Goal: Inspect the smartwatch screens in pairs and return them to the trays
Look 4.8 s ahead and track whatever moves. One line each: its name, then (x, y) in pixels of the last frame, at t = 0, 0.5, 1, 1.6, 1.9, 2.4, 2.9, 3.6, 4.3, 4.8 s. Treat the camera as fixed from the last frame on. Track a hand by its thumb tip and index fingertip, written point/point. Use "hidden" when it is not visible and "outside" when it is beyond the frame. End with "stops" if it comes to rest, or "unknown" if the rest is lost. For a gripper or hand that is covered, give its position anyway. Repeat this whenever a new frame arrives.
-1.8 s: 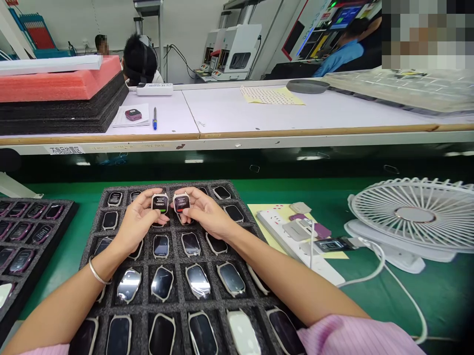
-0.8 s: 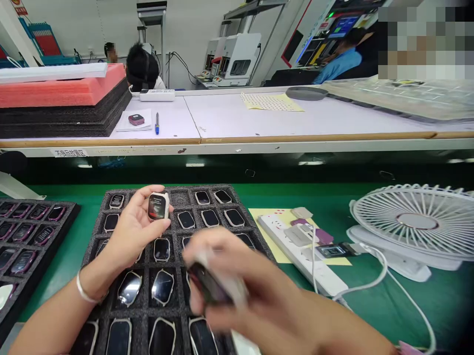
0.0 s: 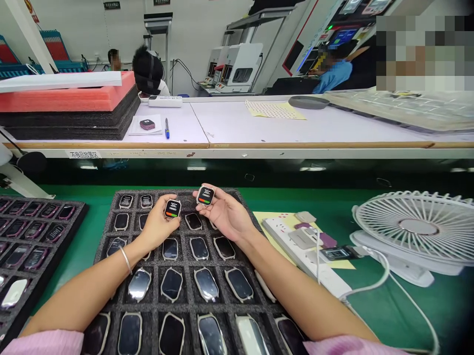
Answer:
silver-cased smartwatch: (206, 195) (198, 203) (194, 209) (192, 208) (191, 209) (192, 210) stops
right hand: (212, 188)/(203, 187) (205, 191)/(195, 192) (200, 198)/(189, 200) (195, 218)/(187, 199) (193, 222)/(187, 199) (193, 221)/(187, 200) (194, 221)/(187, 200) (192, 216)/(189, 201) (196, 197)/(189, 201) (195, 198)/(188, 201)

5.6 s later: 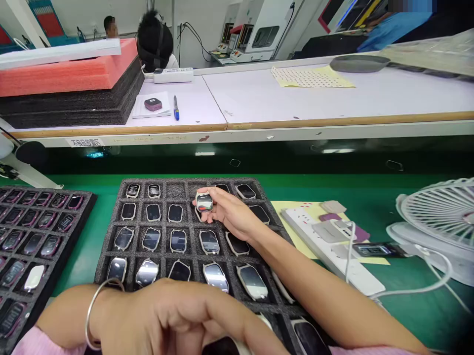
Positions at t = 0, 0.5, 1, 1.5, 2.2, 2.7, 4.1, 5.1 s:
silver-cased smartwatch: (192, 238) (173, 195) (180, 199) (182, 199) (184, 201) (184, 200) (183, 200) (188, 204)
right hand: (206, 189)/(199, 192) (206, 189)/(199, 192) (207, 189)/(200, 191) (205, 210)/(201, 191) (208, 209)/(201, 188) (207, 210)/(201, 188) (203, 211)/(199, 189) (202, 213)/(200, 193)

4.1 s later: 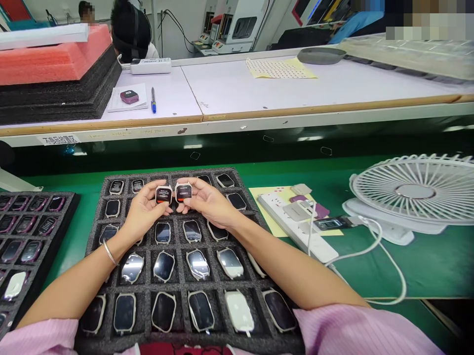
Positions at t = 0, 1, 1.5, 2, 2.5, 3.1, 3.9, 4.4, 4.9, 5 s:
silver-cased smartwatch: (163, 194) (168, 198) (165, 178) (151, 6) hidden (165, 107) (168, 182) (169, 185) (167, 188) (168, 190)
silver-cased smartwatch: (184, 192) (185, 194) (186, 174) outside hidden (212, 99) (190, 180) (190, 184) (188, 187) (193, 184)
left hand: (172, 204)/(165, 183) (168, 202)/(169, 186) (163, 182)/(167, 162) (171, 52)/outside unknown
right hand: (182, 203)/(178, 182) (181, 205)/(179, 185) (191, 162)/(179, 161) outside unknown

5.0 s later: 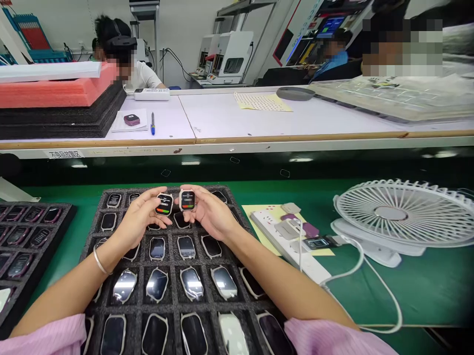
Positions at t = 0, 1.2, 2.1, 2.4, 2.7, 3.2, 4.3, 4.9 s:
silver-cased smartwatch: (164, 204) (153, 191) (156, 199) (156, 199) hidden hidden hidden hidden
silver-cased smartwatch: (203, 206) (203, 206) (203, 206) (211, 200) (195, 200) (145, 199) (152, 204) (152, 204)
silver-cased smartwatch: (219, 196) (219, 196) (218, 198) (216, 194) (208, 188) (164, 200) (173, 207) (173, 208)
left hand: (164, 199)/(166, 190) (162, 199)/(154, 179) (197, 196)/(192, 197) (205, 201)/(201, 196) (189, 185)/(179, 185) (160, 195)/(158, 185) (164, 209)/(161, 196) (164, 208)/(161, 195)
right hand: (192, 189)/(182, 188) (188, 202)/(185, 183) (215, 193)/(220, 195) (212, 196)/(213, 190) (201, 187)/(199, 185) (167, 201)/(164, 187) (180, 212)/(169, 195) (181, 213)/(169, 196)

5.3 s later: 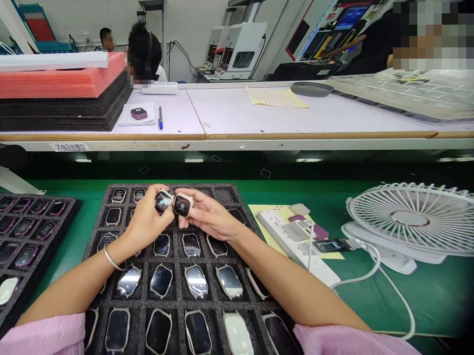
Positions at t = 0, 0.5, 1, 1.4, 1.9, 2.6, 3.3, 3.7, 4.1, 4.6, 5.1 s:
silver-cased smartwatch: (163, 201) (163, 201) (163, 202) (163, 202) (164, 201) (169, 198) (171, 200) (171, 200) (171, 200) (174, 204) (174, 204)
silver-cased smartwatch: (182, 205) (183, 205) (183, 206) (182, 206) (183, 206) (187, 198) (189, 199) stops
left hand: (169, 208)/(168, 192) (170, 208)/(168, 193) (171, 207)/(168, 193) (170, 207)/(168, 193) (173, 206)/(170, 194) (169, 194)/(169, 187) (172, 204)/(170, 192) (176, 203)/(171, 192) (175, 208)/(171, 191) (173, 198)/(173, 194) (173, 204)/(173, 194)
right hand: (189, 212)/(176, 192) (190, 211)/(177, 193) (190, 212)/(177, 193) (190, 213)/(176, 194) (190, 213)/(177, 194) (188, 198)/(181, 187) (186, 202)/(183, 191) (185, 205)/(183, 191) (185, 209)/(183, 190) (188, 197)/(185, 192) (185, 204)/(185, 193)

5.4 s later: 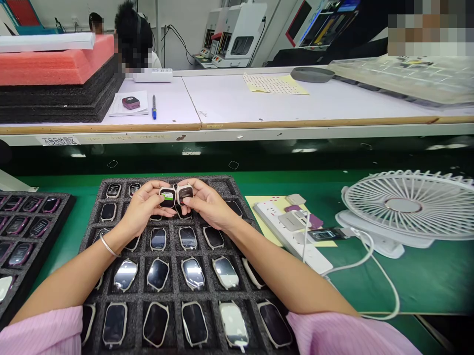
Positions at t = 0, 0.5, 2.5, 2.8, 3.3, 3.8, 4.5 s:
silver-cased smartwatch: (167, 197) (167, 197) (147, 210) (155, 187) (158, 189) (162, 189) (168, 187)
silver-cased smartwatch: (185, 194) (184, 195) (220, 279) (185, 185) (187, 187) stops
left hand: (168, 197)/(167, 188) (169, 196)/(167, 187) (163, 233)/(156, 178) (168, 197)/(158, 177) (159, 189)/(158, 181) (159, 186)/(161, 177) (113, 171)/(166, 174)
right hand: (181, 200)/(179, 187) (182, 199)/(178, 187) (210, 303)/(176, 244) (186, 187)/(184, 175) (191, 179)/(184, 179) (191, 177)/(184, 180) (196, 173)/(185, 177)

